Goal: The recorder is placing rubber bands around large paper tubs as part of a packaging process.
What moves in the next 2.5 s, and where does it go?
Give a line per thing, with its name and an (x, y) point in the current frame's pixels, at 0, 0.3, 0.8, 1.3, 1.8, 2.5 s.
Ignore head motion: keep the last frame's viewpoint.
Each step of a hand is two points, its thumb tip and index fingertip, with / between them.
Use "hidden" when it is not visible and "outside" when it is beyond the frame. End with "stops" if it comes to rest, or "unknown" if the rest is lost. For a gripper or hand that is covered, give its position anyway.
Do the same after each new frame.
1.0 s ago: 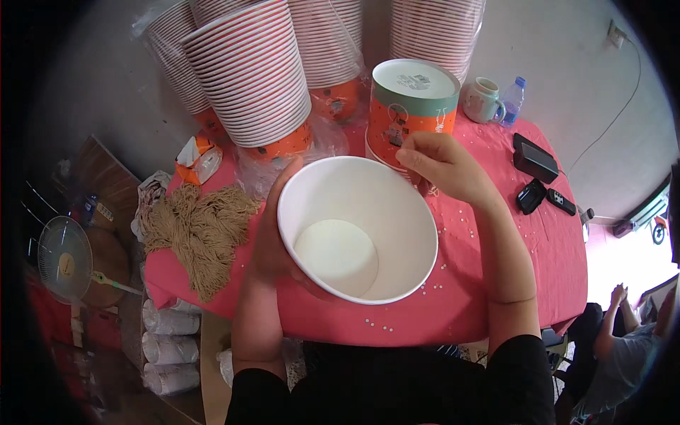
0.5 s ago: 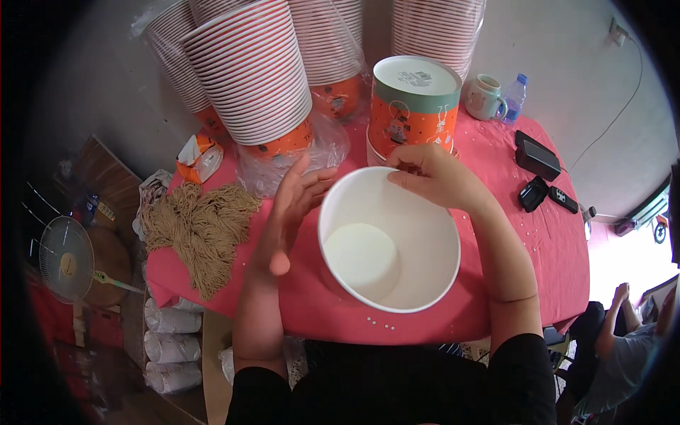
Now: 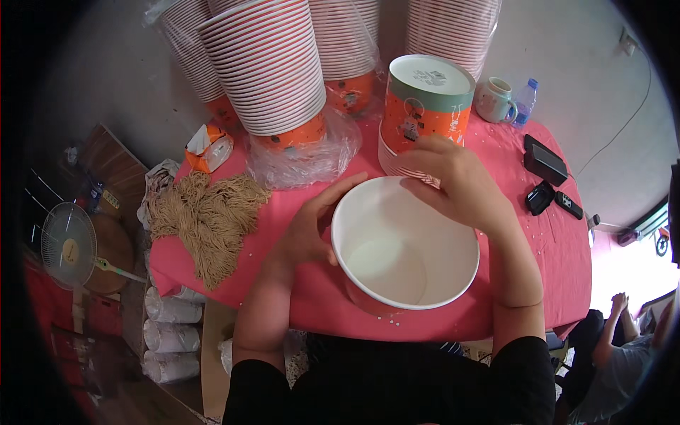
right hand: (412, 185)/(401, 165) (406, 230)/(379, 205) (403, 230)/(378, 200) (401, 234)/(377, 199) unknown

